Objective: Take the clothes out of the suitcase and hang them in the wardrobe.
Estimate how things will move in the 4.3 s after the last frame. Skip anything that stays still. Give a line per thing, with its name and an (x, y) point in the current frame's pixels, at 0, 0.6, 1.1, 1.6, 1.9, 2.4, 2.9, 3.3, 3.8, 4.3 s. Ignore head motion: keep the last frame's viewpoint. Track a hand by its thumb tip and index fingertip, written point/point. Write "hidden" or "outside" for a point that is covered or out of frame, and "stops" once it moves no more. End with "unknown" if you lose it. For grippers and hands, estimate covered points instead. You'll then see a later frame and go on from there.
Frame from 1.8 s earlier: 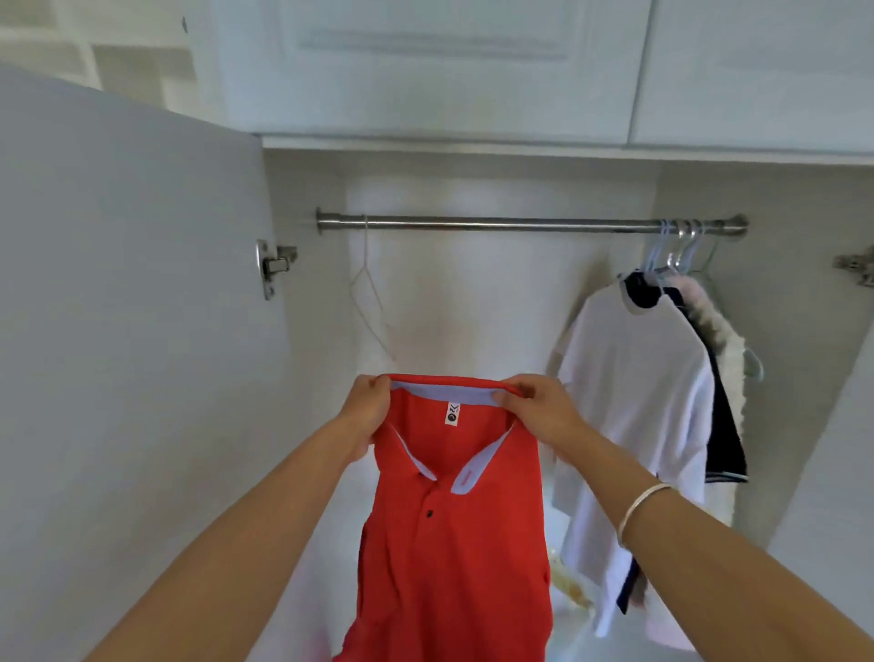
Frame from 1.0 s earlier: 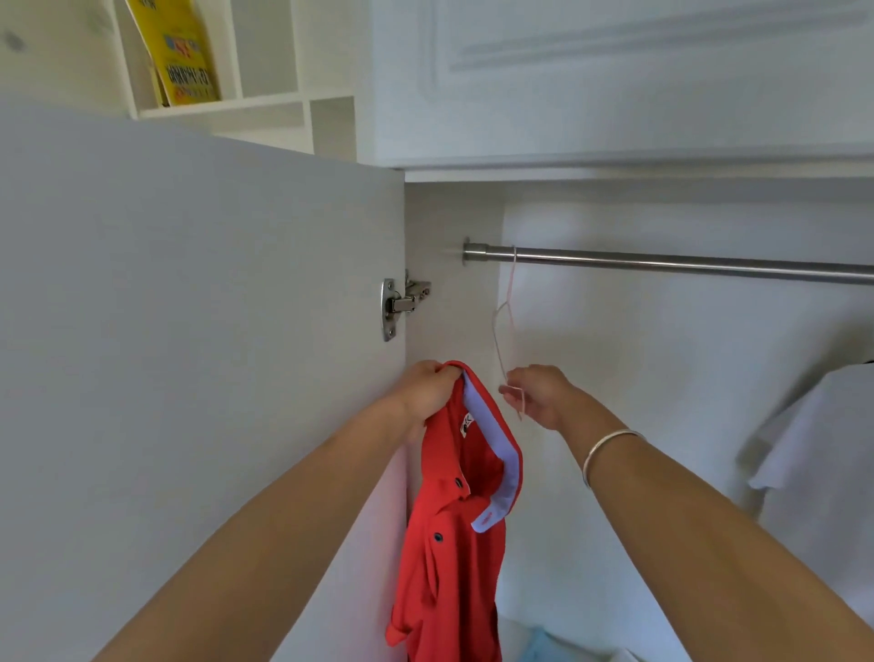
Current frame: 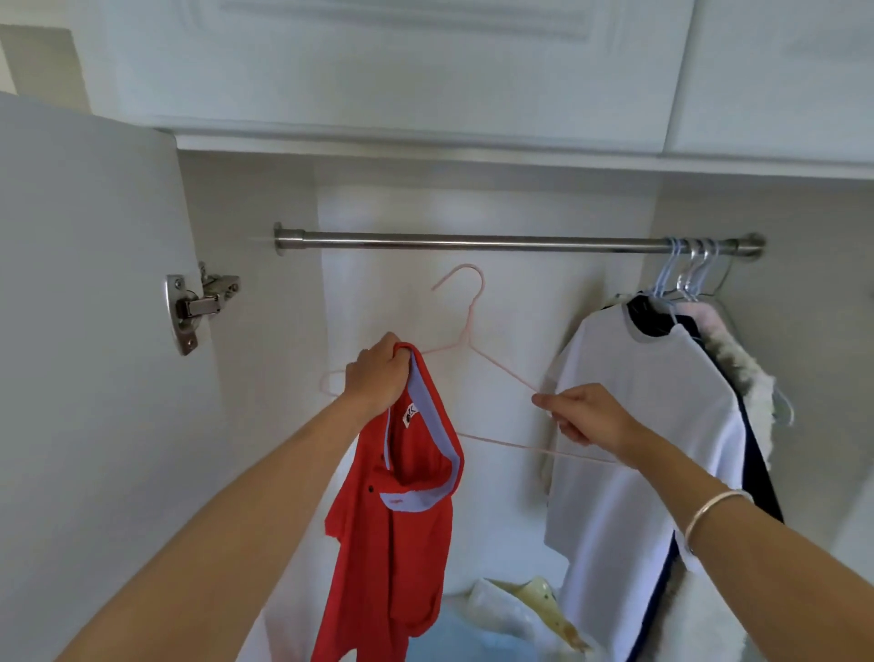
red polo shirt: (393, 519) (470, 553) (396, 539) (430, 523) (445, 541) (418, 533) (446, 520) (466, 519) (486, 541) (527, 518)
pink wire hanger: (471, 375) (570, 426) (552, 443) (548, 451) (545, 455) (489, 423) (498, 384) (454, 384) (470, 379) (474, 338)
left hand: (396, 346)/(402, 359) (411, 377)/(420, 386) (447, 379)/(447, 390) (469, 369)/(462, 372) (470, 377)/(447, 406) (467, 377)/(444, 400) (474, 347)/(476, 373) (446, 360)/(440, 387) (482, 398)/(470, 408) (484, 334)/(483, 351)
right hand: (533, 398)/(566, 422) (579, 379)/(588, 415) (565, 402)/(571, 438) (542, 389)/(533, 423) (531, 381)/(519, 415) (596, 435)/(570, 446) (510, 462)/(500, 482) (567, 438)/(558, 438) (626, 396)/(631, 405) (634, 381)/(626, 368)

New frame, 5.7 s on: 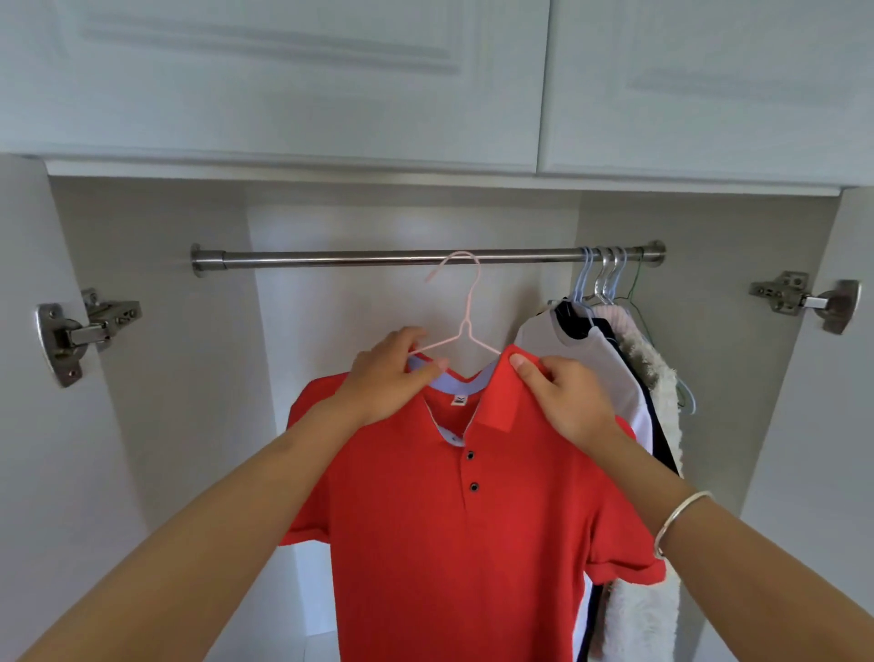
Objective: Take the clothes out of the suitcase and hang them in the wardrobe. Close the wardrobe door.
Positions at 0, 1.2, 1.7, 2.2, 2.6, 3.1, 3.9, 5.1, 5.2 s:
red polo shirt: (462, 525) (549, 443) (566, 435) (562, 446) (562, 446) (562, 446) (562, 446) hidden hidden
pink wire hanger: (467, 338) (529, 287) (563, 302) (559, 309) (559, 309) hidden hidden hidden hidden
white right wardrobe door: (813, 437) (813, 437) (813, 437) (813, 437) (813, 437) (813, 437) outside (701, 480) (698, 462)
left hand: (439, 360)/(431, 340) (590, 327)/(563, 303) (588, 349)/(584, 325) (673, 349)/(683, 354) outside outside outside (557, 473)/(542, 480) (543, 466)/(530, 469)
right hand: (515, 355)/(548, 395) (585, 323)/(575, 333) (596, 344)/(587, 353) (706, 327)/(698, 312) outside outside outside (611, 545)/(578, 467) (603, 556)/(563, 472)

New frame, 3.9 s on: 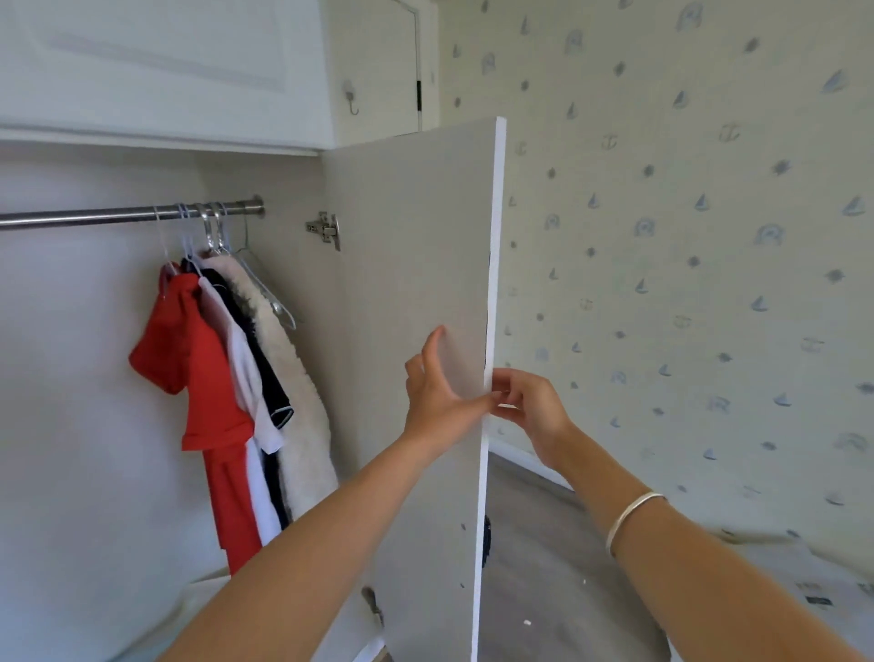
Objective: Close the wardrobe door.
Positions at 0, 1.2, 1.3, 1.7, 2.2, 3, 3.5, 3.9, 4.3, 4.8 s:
white right wardrobe door: (417, 382) (265, 369) (265, 359) (260, 340) stops
left hand: (506, 390)/(443, 324) (113, 399)/(100, 410) (103, 398)/(96, 407) (110, 412)/(102, 393) outside unknown
right hand: (509, 406)/(469, 390) (180, 434)/(134, 387) (182, 446)/(134, 397) (152, 438)/(113, 385) outside unknown

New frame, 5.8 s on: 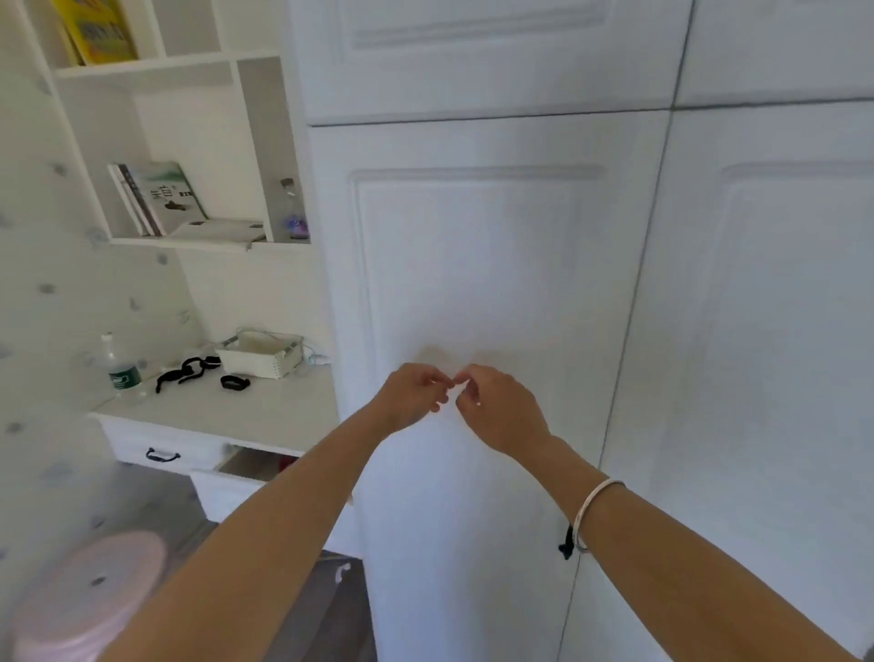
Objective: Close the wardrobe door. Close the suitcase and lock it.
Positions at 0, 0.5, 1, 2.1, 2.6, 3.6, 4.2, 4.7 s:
left hand: (441, 387)/(453, 391) outside/(10, 661) unknown
right hand: (463, 390)/(454, 380) (85, 642)/(101, 657) unknown

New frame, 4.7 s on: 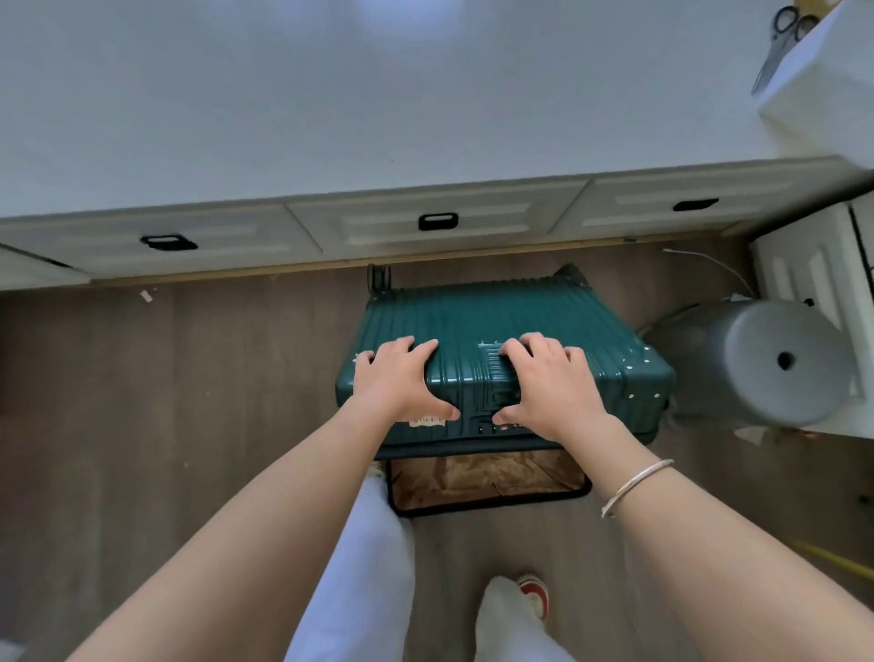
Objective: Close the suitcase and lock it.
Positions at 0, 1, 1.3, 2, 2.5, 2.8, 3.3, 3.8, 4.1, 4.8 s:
green hard-shell suitcase: (498, 382) (504, 373) (498, 361) (501, 361) (511, 358) (507, 366) (536, 372) (575, 391) (575, 392) (586, 386)
left hand: (459, 410)/(434, 333) (425, 527)/(423, 472) (426, 508)/(425, 463) (445, 500)/(425, 455) (437, 480)/(416, 451) (412, 459)/(427, 443) (461, 489)/(464, 480) (514, 507)/(511, 487) (417, 411)/(421, 393) (444, 390)/(447, 387)
right hand: (488, 414)/(503, 347) (505, 524)/(520, 494) (498, 502)/(507, 468) (508, 485)/(501, 438) (523, 487)/(518, 446) (509, 457)/(510, 423) (474, 447)/(482, 411) (479, 454)/(473, 410) (472, 446)/(465, 403) (476, 460)/(477, 412)

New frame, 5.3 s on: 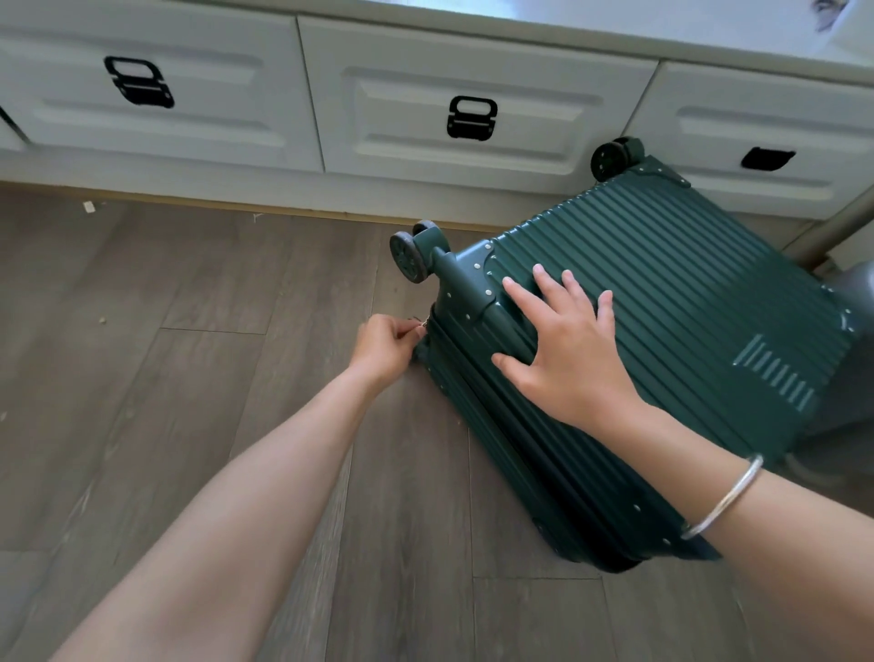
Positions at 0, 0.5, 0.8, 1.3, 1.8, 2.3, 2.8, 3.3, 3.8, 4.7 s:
green hard-shell suitcase: (635, 355) (621, 349) (619, 352) (618, 354) (522, 312) (497, 323) (487, 319) (349, 385) (305, 403) (273, 419)
left hand: (419, 324)/(427, 327) (465, 434)/(469, 445) (458, 433)/(468, 443) (450, 423)/(456, 438) (342, 461)/(343, 492) (452, 475)/(454, 488) (576, 490)/(551, 491) (570, 353)/(550, 296) (540, 394)/(524, 339) (503, 431)/(511, 358)
right hand: (496, 355)/(508, 273) (475, 364)/(490, 279) (580, 513)/(548, 375) (634, 543)/(577, 401) (344, 425)/(338, 338) (504, 321)/(511, 277) (630, 327)/(691, 309) (520, 522)/(504, 499) (556, 417)/(538, 397) (501, 405)/(490, 409)

